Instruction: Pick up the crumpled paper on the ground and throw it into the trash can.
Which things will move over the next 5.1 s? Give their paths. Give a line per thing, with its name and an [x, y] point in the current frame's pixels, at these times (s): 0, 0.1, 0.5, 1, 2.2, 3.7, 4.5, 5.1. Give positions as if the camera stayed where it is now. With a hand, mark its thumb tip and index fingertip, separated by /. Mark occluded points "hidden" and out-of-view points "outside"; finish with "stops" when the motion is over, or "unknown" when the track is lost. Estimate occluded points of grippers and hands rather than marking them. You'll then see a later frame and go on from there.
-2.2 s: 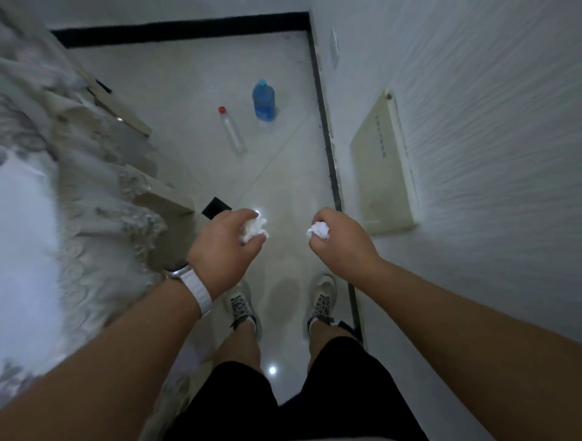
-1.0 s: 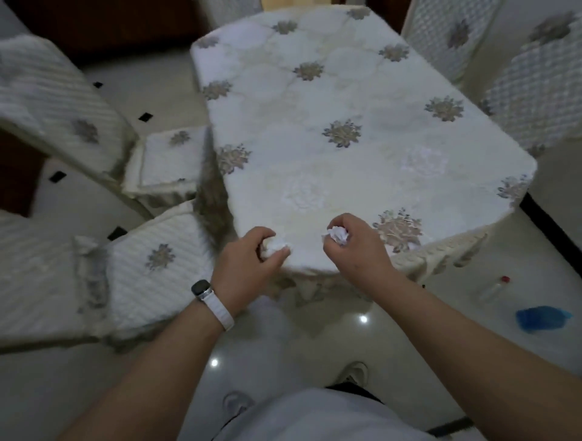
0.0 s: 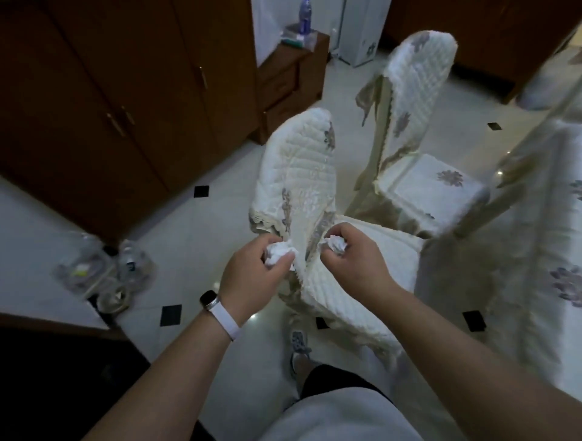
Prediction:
crumpled white paper: [279, 253] [263, 234] [221, 160] [177, 121] [247, 19] outside outside outside
crumpled white paper: [335, 244] [314, 221] [264, 150] [223, 117] [286, 23] outside outside outside
left hand: [291, 252]/[283, 243] [274, 234]/[266, 227] [231, 160]/[225, 156] [185, 122]/[182, 120] [251, 18]/[251, 20] outside outside outside
right hand: [322, 245]/[323, 239] [303, 223]/[304, 216] [255, 151]/[257, 146] [216, 119]/[217, 116] [281, 23]/[282, 21] outside outside outside

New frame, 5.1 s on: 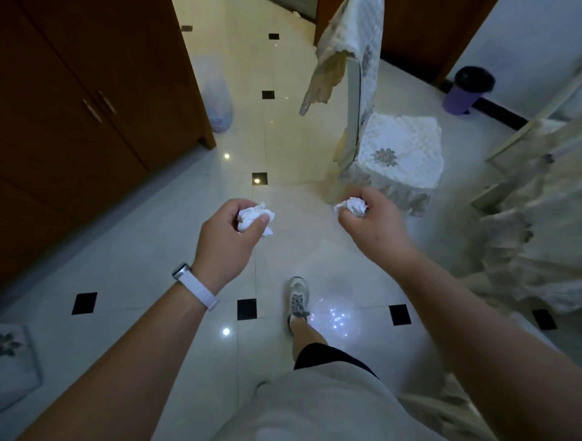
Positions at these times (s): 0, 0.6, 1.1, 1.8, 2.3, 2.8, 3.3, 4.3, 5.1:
crumpled white paper: [255, 217] [269, 69] outside outside outside outside outside outside outside
crumpled white paper: [353, 206] [331, 66] outside outside outside outside outside outside outside
left hand: [264, 215]/[258, 211] [277, 65]/[272, 68] outside outside outside outside outside outside outside
right hand: [342, 208]/[346, 210] [322, 65]/[326, 69] outside outside outside outside outside outside outside

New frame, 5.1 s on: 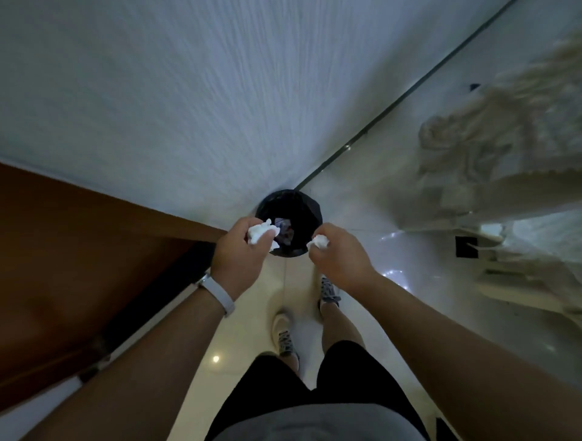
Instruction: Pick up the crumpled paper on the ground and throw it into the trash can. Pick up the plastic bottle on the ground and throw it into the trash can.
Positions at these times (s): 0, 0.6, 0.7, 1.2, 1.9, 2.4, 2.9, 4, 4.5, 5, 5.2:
crumpled white paper: [263, 233] [274, 228] [277, 232] hidden hidden hidden hidden hidden hidden hidden hidden
crumpled white paper: [318, 242] [295, 230] [294, 236] hidden hidden hidden hidden hidden hidden hidden hidden
left hand: [273, 231]/[265, 230] [279, 227]/[275, 226] [282, 232]/[278, 229] [279, 240]/[278, 227] [353, 334]/[362, 305] outside unknown
right hand: [313, 245]/[316, 244] [292, 231]/[294, 226] [290, 238]/[294, 230] [301, 241]/[309, 235] [368, 360]/[389, 343] outside unknown

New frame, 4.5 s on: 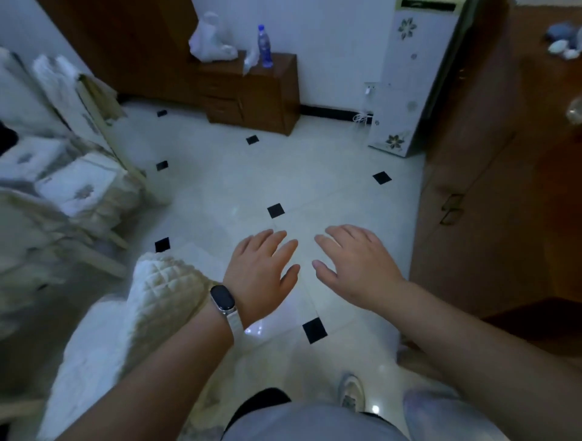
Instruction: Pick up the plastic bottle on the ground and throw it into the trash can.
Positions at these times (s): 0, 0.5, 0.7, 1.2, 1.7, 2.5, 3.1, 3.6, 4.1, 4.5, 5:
left hand: [294, 265]/[289, 245] [266, 185]/[259, 176] [258, 151]/[254, 146] [222, 100]/[218, 97] [212, 50]/[205, 50] [157, 34]/[153, 35] [132, 21]/[128, 22] [110, 7]/[104, 10] [72, 7]/[67, 8] [46, 7]/[41, 9] outside/[11, 3]
right hand: [319, 260]/[325, 243] [286, 174]/[290, 165] [276, 142]/[281, 136] [238, 87]/[243, 85] [224, 42]/[224, 43] [165, 22]/[167, 24] [139, 11]/[140, 15] outside/[113, 1] [78, 2]/[77, 5] [53, 3]/[52, 6] outside/[23, 2]

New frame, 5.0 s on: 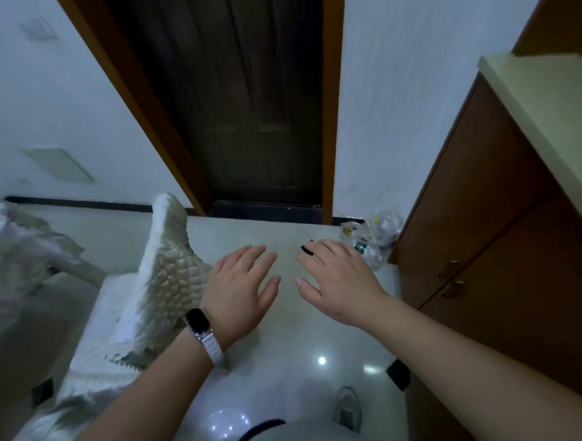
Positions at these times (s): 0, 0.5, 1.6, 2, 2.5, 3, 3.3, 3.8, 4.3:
left hand: [274, 277]/[268, 256] [268, 201]/[263, 193] [181, 107]/[175, 109] [144, 101]/[135, 104] [66, 119]/[60, 122] [11, 126]/[4, 130] outside outside outside
right hand: [301, 278]/[305, 259] [283, 201]/[285, 192] [187, 92]/[185, 95] [149, 90]/[147, 97] [73, 99]/[76, 106] [18, 110]/[22, 113] outside outside outside

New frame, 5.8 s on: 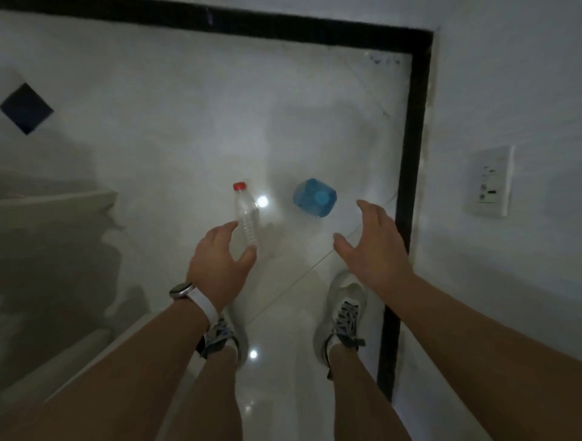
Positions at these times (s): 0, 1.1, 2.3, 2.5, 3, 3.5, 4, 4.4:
left hand: [254, 246]/[235, 225] [261, 228]/[244, 218] unknown
right hand: [336, 231]/[361, 197] [302, 215]/[320, 188] unknown

